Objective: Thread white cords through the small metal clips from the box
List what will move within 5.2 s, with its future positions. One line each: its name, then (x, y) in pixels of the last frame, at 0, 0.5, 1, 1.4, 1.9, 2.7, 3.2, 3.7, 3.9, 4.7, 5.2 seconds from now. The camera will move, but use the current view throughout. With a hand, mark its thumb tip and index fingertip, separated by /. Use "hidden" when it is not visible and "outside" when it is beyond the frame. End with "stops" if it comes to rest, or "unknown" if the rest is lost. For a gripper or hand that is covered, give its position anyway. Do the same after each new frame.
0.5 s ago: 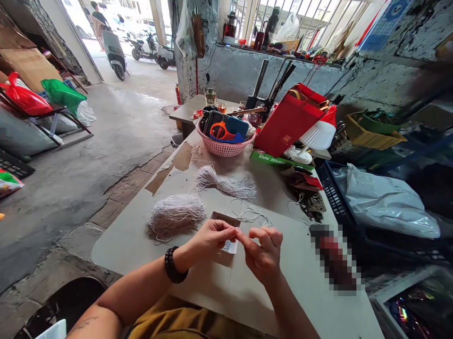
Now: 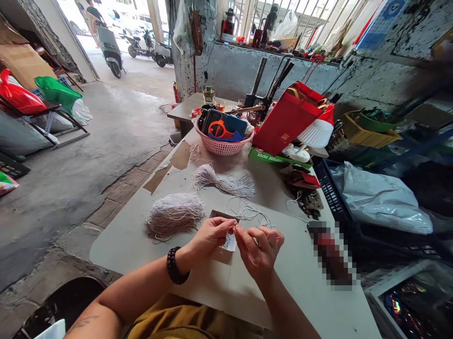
white cord with metal clip: (236, 222) (235, 224) (236, 226) (236, 229) (235, 229) (236, 231) (234, 229) (233, 230) (233, 230) (231, 229) (227, 216)
left hand: (238, 221)/(234, 229) (235, 219)/(234, 226) (233, 227)/(235, 231) (238, 231)/(235, 237) (236, 230)/(230, 235) (235, 229)/(232, 235) (238, 230)/(228, 235) (233, 231)/(227, 234) (234, 230)/(229, 234) (234, 233)/(231, 238) (219, 214)/(216, 218)
right hand: (238, 229)/(235, 224) (239, 226)/(236, 227) (242, 227)/(237, 226) (241, 228)/(234, 229) (241, 231)/(237, 229) (239, 232)/(238, 234) (236, 231)/(236, 226) (237, 231)/(232, 227) (238, 230)/(232, 228) (232, 233)/(228, 230) (248, 229)/(250, 221)

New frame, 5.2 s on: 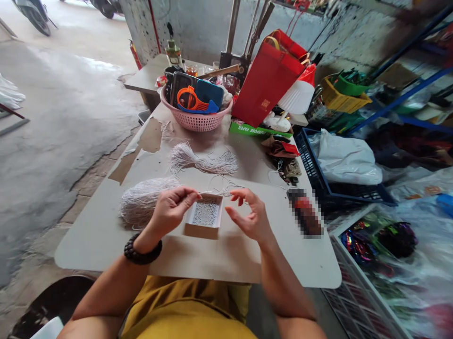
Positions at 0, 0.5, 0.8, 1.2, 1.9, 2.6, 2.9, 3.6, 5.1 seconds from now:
white cord with metal clip: (207, 195) (215, 210) (220, 215) (170, 185) hidden hidden hidden hidden hidden
white cord with metal clip: hidden hidden hidden (236, 187) (237, 192) (253, 179) (264, 169) (291, 177) (335, 150)
left hand: (198, 195)/(197, 198) (212, 210)/(213, 217) (212, 214)/(216, 222) (163, 184)/(170, 184) (206, 210)/(208, 210) (244, 181)/(239, 192) (257, 138)/(257, 151) (259, 197)/(252, 205) (221, 192)/(223, 183)
right hand: (230, 205)/(232, 196) (219, 211)/(218, 219) (225, 215)/(228, 225) (243, 187)/(239, 185) (241, 187)/(239, 189) (263, 177)/(263, 181) (271, 188)/(275, 193) (293, 173)/(294, 178) (344, 153)/(339, 157)

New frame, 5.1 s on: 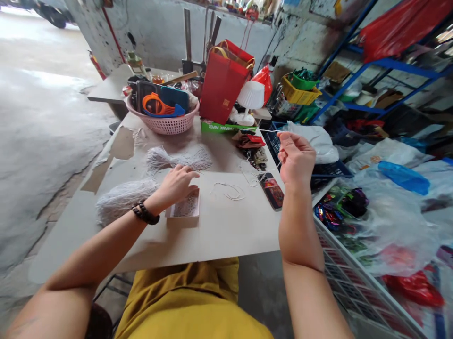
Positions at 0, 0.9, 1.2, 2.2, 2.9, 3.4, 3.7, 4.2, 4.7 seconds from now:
white cord with metal clip: (275, 133) (267, 141) (229, 187) (204, 202) (190, 204) (183, 202) (183, 199) (199, 197) (191, 194)
left hand: (198, 186)/(199, 177) (214, 183)/(217, 176) (185, 199)/(184, 202) (183, 203)/(183, 206) (182, 203)/(178, 203) (182, 202)/(170, 206) (182, 197)/(185, 199) (150, 184)/(155, 194) (181, 192)/(185, 194)
right hand: (279, 134)/(279, 137) (270, 138)/(270, 142) (232, 187)/(233, 188) (200, 203)/(199, 207) (190, 206)/(192, 212) (184, 201)/(180, 203) (183, 200)/(181, 205) (224, 195)/(226, 204) (200, 190)/(202, 178)

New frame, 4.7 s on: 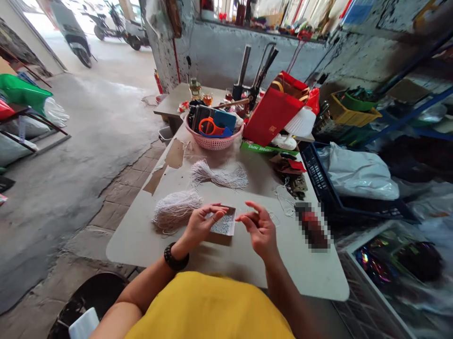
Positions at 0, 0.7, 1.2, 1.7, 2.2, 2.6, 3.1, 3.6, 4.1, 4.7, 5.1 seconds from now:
white cord with metal clip: (232, 218) (225, 216) (226, 217) (223, 219) (228, 220) (233, 215) (228, 217) (229, 218) (227, 221) (226, 214) (226, 210)
left hand: (225, 214)/(225, 215) (224, 215)/(224, 216) (225, 216)/(226, 217) (224, 221)/(227, 226) (228, 223)/(230, 226) (233, 216)/(232, 219) (228, 218)/(228, 224) (232, 221)/(229, 225) (228, 217)/(228, 226) (227, 212)/(228, 219) (227, 207)/(227, 212)
right hand: (243, 217)/(244, 204) (227, 219)/(224, 220) (228, 221)/(225, 223) (227, 221)/(219, 217) (230, 219)/(227, 225) (238, 213)/(235, 217) (231, 218)/(226, 216) (230, 220)/(227, 217) (236, 224)/(225, 224) (231, 218)/(221, 214) (230, 212)/(227, 213)

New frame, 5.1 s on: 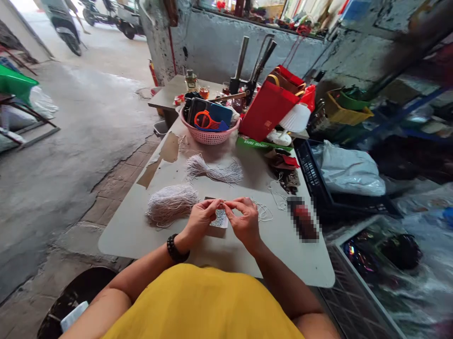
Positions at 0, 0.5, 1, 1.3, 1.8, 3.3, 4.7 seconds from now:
left hand: (222, 199)/(223, 204) (222, 206)/(223, 208) (225, 212)/(222, 215) (226, 207)/(225, 209) (222, 211)/(224, 214) (227, 209)/(223, 213) (224, 210)/(217, 216)
right hand: (225, 204)/(222, 206) (225, 205)/(223, 206) (227, 206)/(224, 206) (225, 208)/(222, 207) (226, 211)/(224, 211) (227, 209)/(226, 212) (219, 219)/(220, 199)

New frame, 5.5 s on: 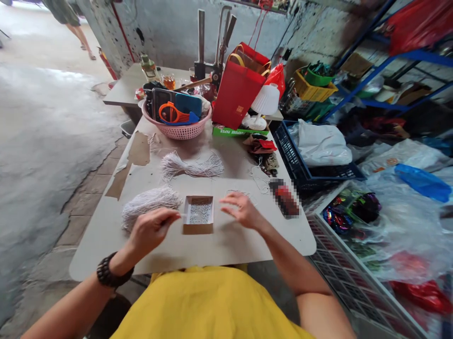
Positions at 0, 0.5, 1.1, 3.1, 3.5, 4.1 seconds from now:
white cord: hidden (244, 194) (244, 170) hidden (221, 192) (206, 200)
left hand: (176, 216)/(180, 220) (176, 205)/(176, 202) (202, 213)/(200, 215) (206, 207)/(208, 204) (208, 201)/(205, 202) (204, 203)/(203, 205)
right hand: (221, 207)/(218, 205) (240, 181)/(242, 185) (247, 172)/(249, 175) unknown

